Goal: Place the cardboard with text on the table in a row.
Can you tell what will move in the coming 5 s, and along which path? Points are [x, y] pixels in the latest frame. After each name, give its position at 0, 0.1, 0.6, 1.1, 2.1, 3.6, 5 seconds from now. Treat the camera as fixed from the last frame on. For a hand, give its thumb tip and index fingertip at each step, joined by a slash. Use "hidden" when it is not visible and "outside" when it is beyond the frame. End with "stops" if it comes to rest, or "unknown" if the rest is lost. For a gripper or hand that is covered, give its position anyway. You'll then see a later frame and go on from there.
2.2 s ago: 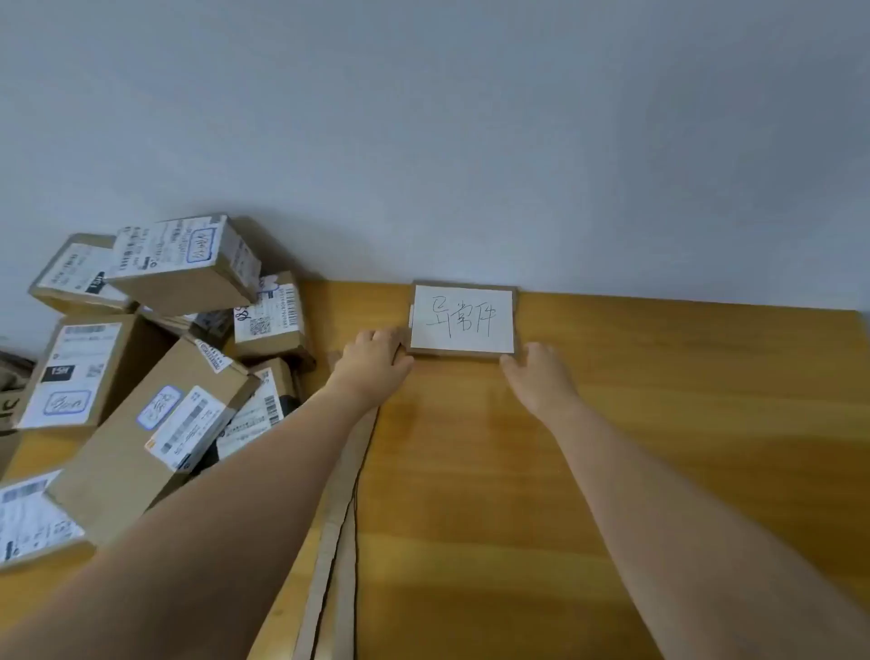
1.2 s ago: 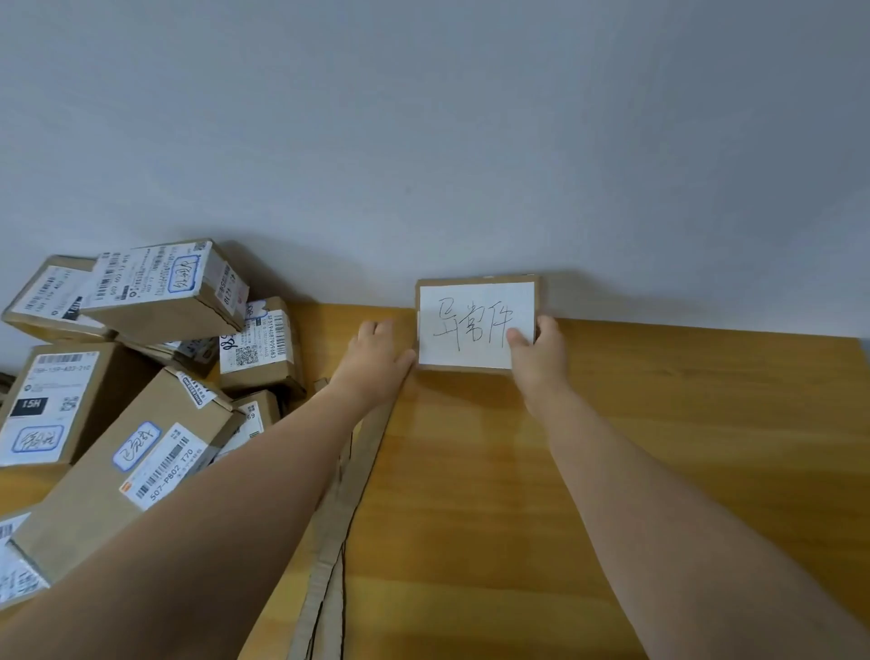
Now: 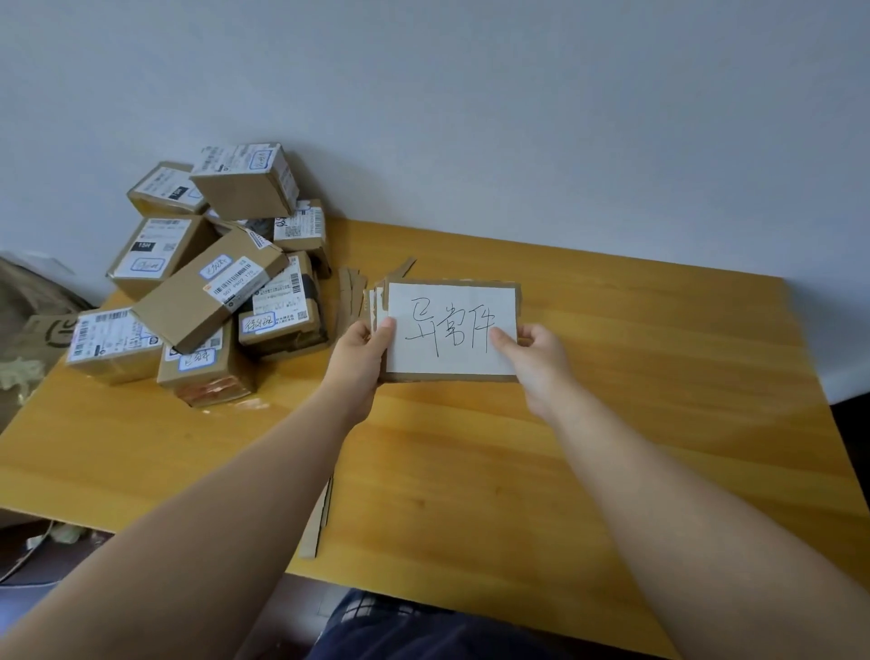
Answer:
cardboard sign reading 异常件: [451, 331] [447, 329] [465, 279] [465, 260] [423, 251] stops
cardboard sign reading 待处理: hidden hidden [375, 314] [384, 288] [393, 294] [532, 301] [538, 268]
left hand: [389, 318]/[394, 325] [383, 317]/[389, 320] [337, 281]/[339, 294] [351, 257]/[351, 269] [361, 261]/[363, 266] [484, 286]/[476, 300] [427, 291]/[426, 290]
right hand: [491, 328]/[501, 329] [488, 325]/[497, 327] [497, 285]/[509, 284] [488, 267]/[501, 264] [444, 255]/[468, 257] [574, 298]/[597, 294] [566, 275]/[572, 280]

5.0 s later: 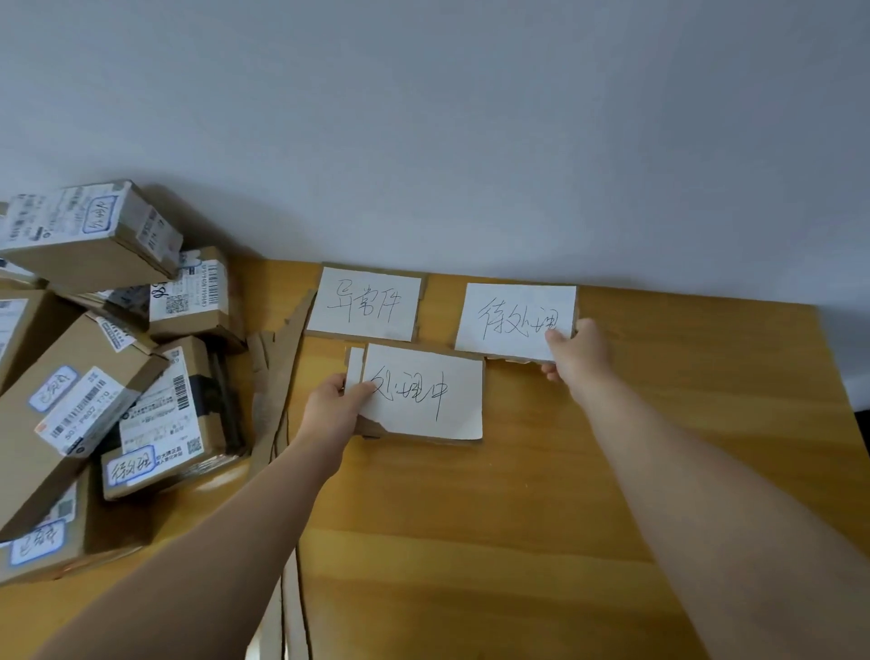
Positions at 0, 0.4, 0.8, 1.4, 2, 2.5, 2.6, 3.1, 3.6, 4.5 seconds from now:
cardboard sign reading 处理中: [421, 393] [445, 375] [448, 371] [465, 363] [589, 410] [678, 380] [690, 364] [677, 337] [647, 326] [644, 325]
cardboard sign reading 已完成: hidden hidden hidden hidden hidden [592, 446] [580, 435] [580, 421] [587, 409] [600, 365]
left hand: [370, 378]/[370, 377] [399, 364]/[398, 363] [399, 362]/[400, 361] [410, 362]/[407, 360] [529, 422]/[524, 414] [568, 440]/[562, 437] [556, 432]/[548, 433] [554, 401]/[555, 409] [568, 361]/[548, 347] [567, 349]/[569, 362]
right hand: [553, 330]/[560, 334] [534, 326]/[561, 331] [533, 324]/[577, 324] [572, 331]/[587, 330] [656, 433]/[665, 433] [743, 410]/[737, 413] [756, 394]/[747, 396] [709, 358]/[723, 359] [672, 343]/[697, 353] [699, 338]/[719, 332]

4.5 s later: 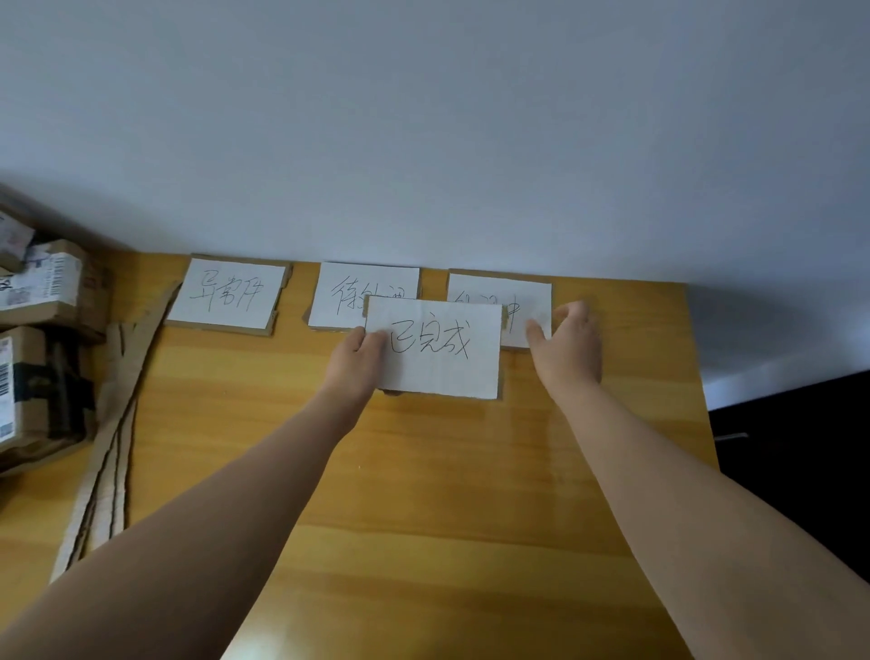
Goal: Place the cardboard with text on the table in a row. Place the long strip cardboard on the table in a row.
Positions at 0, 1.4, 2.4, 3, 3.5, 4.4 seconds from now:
cardboard sign reading 已完成: [434, 347] [633, 342] [629, 313] stops
left hand: [380, 329]/[389, 343] [522, 359]/[517, 351] [520, 331]/[521, 325] [461, 351]/[463, 336] [146, 424]/[164, 399] [107, 502]/[62, 470]
right hand: [532, 317]/[560, 311] [662, 367]/[690, 364] [656, 324]/[701, 321] [626, 363]/[647, 348] [352, 442]/[368, 436] [157, 514]/[159, 521]

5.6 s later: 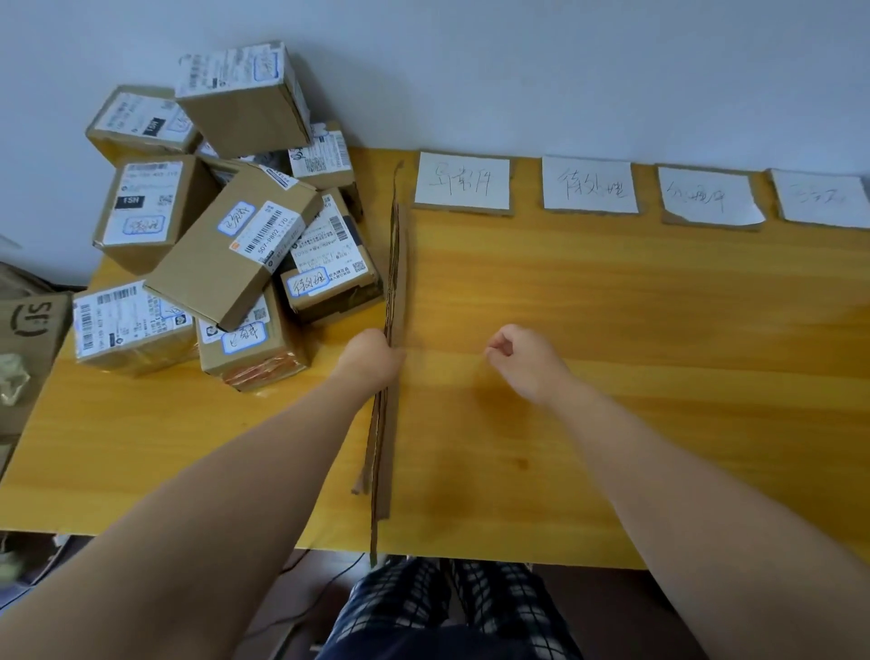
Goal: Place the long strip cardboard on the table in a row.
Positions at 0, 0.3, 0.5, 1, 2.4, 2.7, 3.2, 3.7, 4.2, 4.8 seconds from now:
thin cardboard strip with pale end: hidden hidden hidden hidden [402, 269] [402, 328] [402, 341] [399, 343] [385, 393] [385, 393]
cardboard strip with torn pointed tip: [387, 347] [379, 331] [367, 285] [392, 270] [290, 251] [305, 266] [305, 256] [306, 256] [308, 254] [418, 248]
left hand: [398, 347]/[391, 357] [405, 318]/[404, 324] [389, 275]/[400, 274] [420, 267]/[424, 275] [295, 225]/[291, 195] [307, 240]/[314, 245] [308, 237]/[316, 234] [309, 236]/[315, 227] [311, 225]/[320, 229] [453, 199]/[438, 217]
right hand: [487, 347]/[486, 353] [487, 313]/[486, 319] [485, 279]/[485, 289] [449, 217]/[440, 237] [401, 244]/[407, 256] [403, 285]/[394, 291] [404, 318]/[404, 310] [402, 319]/[404, 311] [411, 293]/[415, 297] [452, 192]/[449, 210]

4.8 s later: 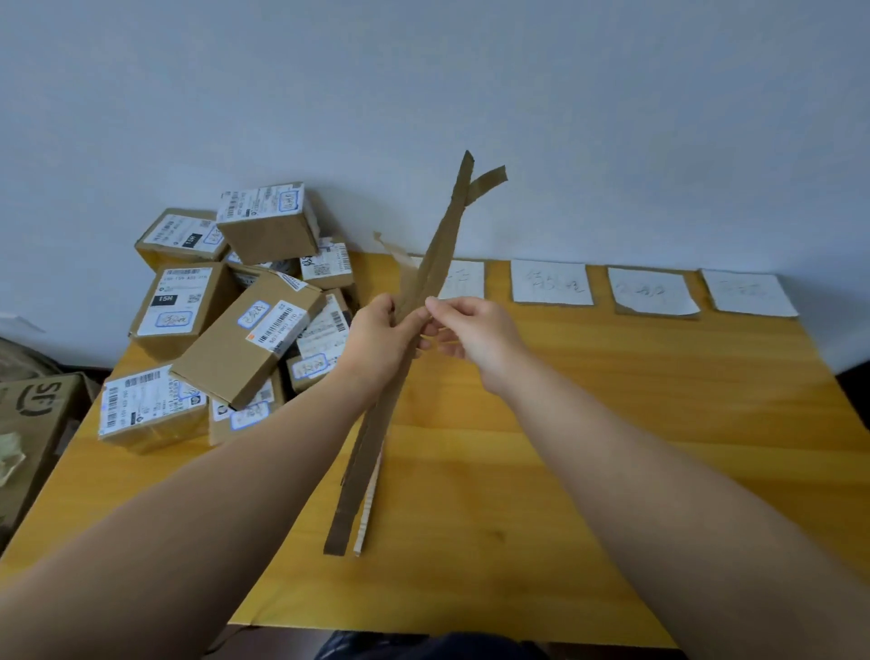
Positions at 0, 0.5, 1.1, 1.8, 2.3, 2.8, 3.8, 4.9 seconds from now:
straight cardboard strip: hidden hidden [534, 370] [504, 393] [511, 410] [509, 411] [526, 414] [526, 414]
long cardboard strip with bent tip: hidden hidden [439, 389] [407, 395] [406, 392] [412, 389] [554, 323] [675, 374]
cardboard strip with torn pointed tip: [402, 340] [497, 360] [432, 290] [416, 284] [412, 315] [417, 317] [529, 330] [616, 351]
left hand: [428, 305]/[417, 318] [526, 326]/[517, 326] [443, 301]/[448, 299] [422, 320]/[425, 317] [419, 332]/[421, 326] [423, 337]/[425, 334] [554, 267]/[560, 284] [609, 322]/[611, 308]
right hand: [427, 300]/[426, 313] [522, 317]/[529, 325] [530, 344]/[532, 347] [508, 369]/[503, 380] [510, 382]/[508, 382] [512, 380]/[518, 392] [607, 315]/[606, 326] [676, 330]/[671, 333]

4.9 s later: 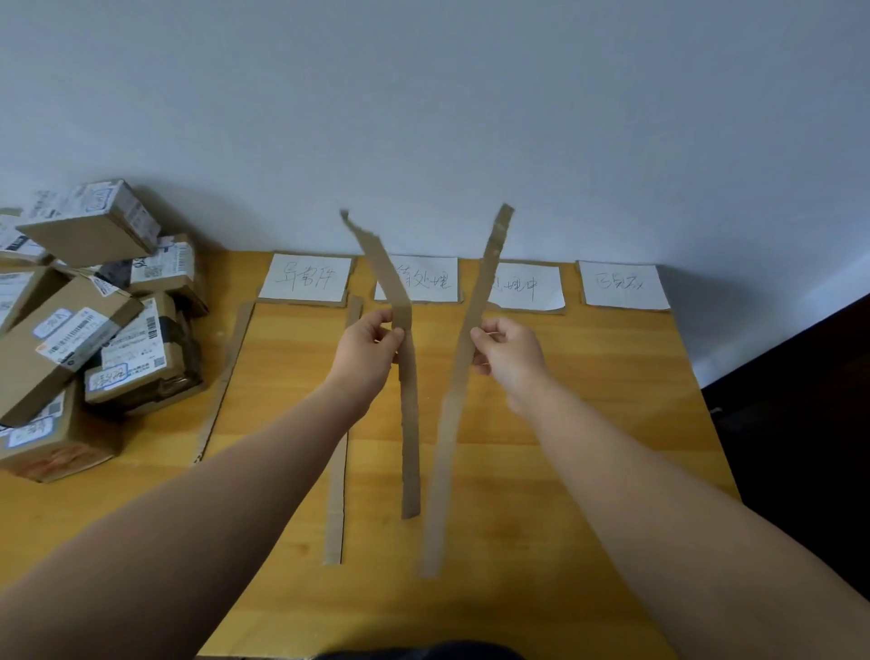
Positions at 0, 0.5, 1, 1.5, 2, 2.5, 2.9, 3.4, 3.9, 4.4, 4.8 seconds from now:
long cardboard strip with bent tip: [458, 381] [467, 394] [473, 421] [474, 414] [481, 433] stops
cardboard strip with torn pointed tip: [406, 357] [394, 367] [403, 359] [400, 360] [404, 359] [491, 377] [596, 383] [607, 423] [596, 431] [595, 433] [602, 438]
left hand: [396, 327]/[405, 312] [390, 342]/[398, 325] [398, 344]/[401, 331] [397, 346]/[401, 331] [403, 339]/[409, 321] [491, 348]/[491, 320] [555, 366]/[547, 339] [538, 367]/[532, 349] [522, 379]/[513, 361] [506, 386]/[498, 371] [468, 393]/[461, 376]
right hand: [476, 333]/[470, 336] [478, 348]/[473, 351] [478, 368]/[475, 372] [477, 367]/[483, 375] [477, 352]/[482, 360] [500, 328]/[495, 333] [600, 359]/[594, 357] [607, 385]/[603, 382] [600, 399]/[600, 399] [600, 405]/[605, 409] [590, 394]/[597, 401]

